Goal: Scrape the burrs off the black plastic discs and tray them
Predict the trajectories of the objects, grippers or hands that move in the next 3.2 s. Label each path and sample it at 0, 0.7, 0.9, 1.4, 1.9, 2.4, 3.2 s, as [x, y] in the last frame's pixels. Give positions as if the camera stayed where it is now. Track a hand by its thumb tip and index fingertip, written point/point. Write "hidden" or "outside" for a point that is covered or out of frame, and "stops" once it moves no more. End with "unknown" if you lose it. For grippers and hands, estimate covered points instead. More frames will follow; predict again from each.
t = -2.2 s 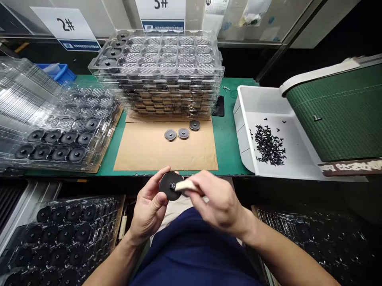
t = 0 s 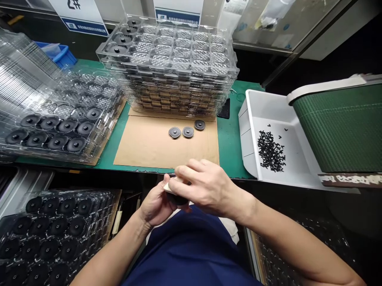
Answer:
black plastic disc: [178, 195] [173, 189] [168, 178] [160, 176] [164, 186] [162, 179] [160, 183]
cream-colored scraper: [169, 188] [170, 177] [170, 171] [169, 188] [171, 179] [170, 182] [185, 158]
left hand: [169, 174]/[183, 178] [164, 173]/[178, 173] [159, 175]/[168, 166] [157, 187]/[151, 160] [151, 184]/[163, 167] [159, 189]/[156, 164] [151, 193]/[152, 164]
right hand: [179, 186]/[179, 183] [180, 178]/[180, 178] [175, 180]/[177, 181] [176, 184]/[184, 191] [177, 182]/[185, 184] [171, 183]/[181, 187] [187, 162]/[186, 160]

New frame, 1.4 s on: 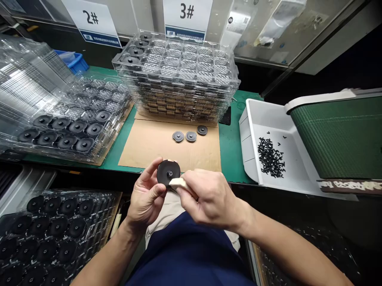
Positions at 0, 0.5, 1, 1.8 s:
black plastic disc: [169, 174] [171, 184] [169, 178] [168, 181]
cream-colored scraper: [179, 184] [180, 175] [180, 179] [191, 158]
left hand: [167, 183]/[160, 159] [160, 181]/[170, 167] [167, 186]/[164, 164] [160, 189]/[160, 164]
right hand: [183, 182]/[190, 189] [184, 180]/[191, 183] [179, 181]/[187, 185] [193, 162]/[191, 161]

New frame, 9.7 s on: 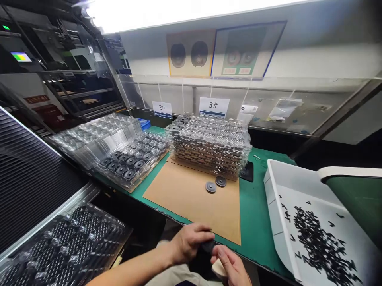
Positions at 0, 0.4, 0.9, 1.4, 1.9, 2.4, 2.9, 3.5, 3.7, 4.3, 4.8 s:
black plastic disc: [208, 245] [190, 243] [184, 227] [184, 226] [181, 224] [177, 222] [176, 219] [181, 223] [178, 216] [175, 217] [174, 215]
cream-colored scraper: [219, 269] [201, 264] [193, 248] [193, 250] [203, 214] [189, 221] [188, 222] [189, 219] [188, 224] [184, 230] [179, 227]
left hand: [205, 237]/[214, 231] [192, 246]/[195, 220] [187, 239]/[188, 212] [184, 252]/[180, 214] [176, 235]/[181, 211] [169, 220]/[177, 211] [169, 213]/[178, 210] [175, 215]/[184, 214] [171, 213]/[180, 210] [169, 215]/[177, 209] [167, 222]/[170, 208]
right hand: [216, 248]/[211, 260] [198, 240]/[202, 258] [191, 229]/[198, 249] [188, 229]/[190, 250] [199, 215]/[199, 209] [191, 231]/[185, 233] [189, 230]/[190, 236] [190, 229]/[189, 232] [189, 229]/[189, 236] [187, 230]/[188, 238] [182, 232]/[185, 242]

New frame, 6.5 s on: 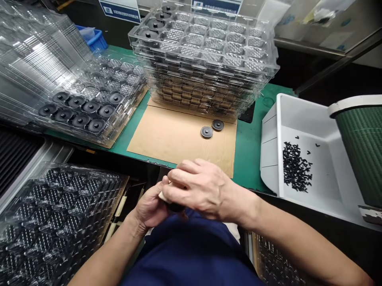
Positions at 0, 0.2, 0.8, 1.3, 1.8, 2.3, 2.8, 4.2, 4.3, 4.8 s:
black plastic disc: [174, 203] [173, 199] [170, 185] [166, 180] [151, 172] [153, 186] [156, 183] [160, 186] [162, 188] [168, 173]
cream-colored scraper: [164, 195] [165, 194] [176, 175] [173, 171] [158, 182] [163, 187] [158, 173] [161, 176] [159, 179] [180, 188]
left hand: [170, 174]/[183, 183] [169, 174]/[179, 182] [161, 171]/[175, 174] [155, 173]/[165, 166] [145, 179]/[147, 158] [141, 177]/[159, 167] [147, 180]/[157, 167] [150, 183]/[165, 167] [151, 184]/[164, 166] [162, 176]/[162, 159]
right hand: [175, 197]/[172, 188] [175, 193]/[173, 189] [179, 181]/[184, 182] [175, 177]/[180, 180] [163, 183]/[167, 185] [169, 188]/[173, 188] [161, 182]/[164, 183] [170, 176]/[169, 177] [171, 174]/[167, 175] [178, 174]/[182, 183]

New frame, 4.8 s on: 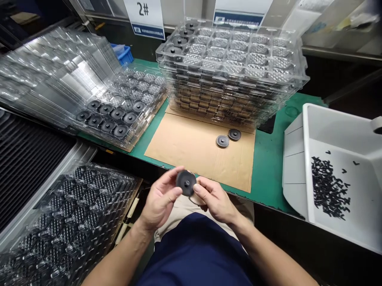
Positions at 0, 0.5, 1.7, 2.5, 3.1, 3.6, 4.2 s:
black plastic disc: [186, 183] [175, 183] [113, 107] [129, 102] stops
black plastic disc: [223, 141] [223, 141] [223, 141] [223, 141] [217, 172] [206, 189] [201, 193]
cream-colored scraper: [198, 199] [207, 173] [217, 166] [215, 163] [217, 173] [219, 189] [213, 203]
left hand: [182, 186]/[181, 168] [167, 194]/[173, 193] [111, 105]/[110, 101] [203, 140]/[205, 132] [214, 177]/[218, 161] [206, 209]/[205, 173] [193, 188]/[198, 172]
right hand: [196, 184]/[199, 193] [207, 169]/[204, 170] [214, 165]/[217, 158] [216, 161]/[214, 156] [221, 177]/[219, 187] [223, 182]/[216, 182] [219, 206]/[215, 209]

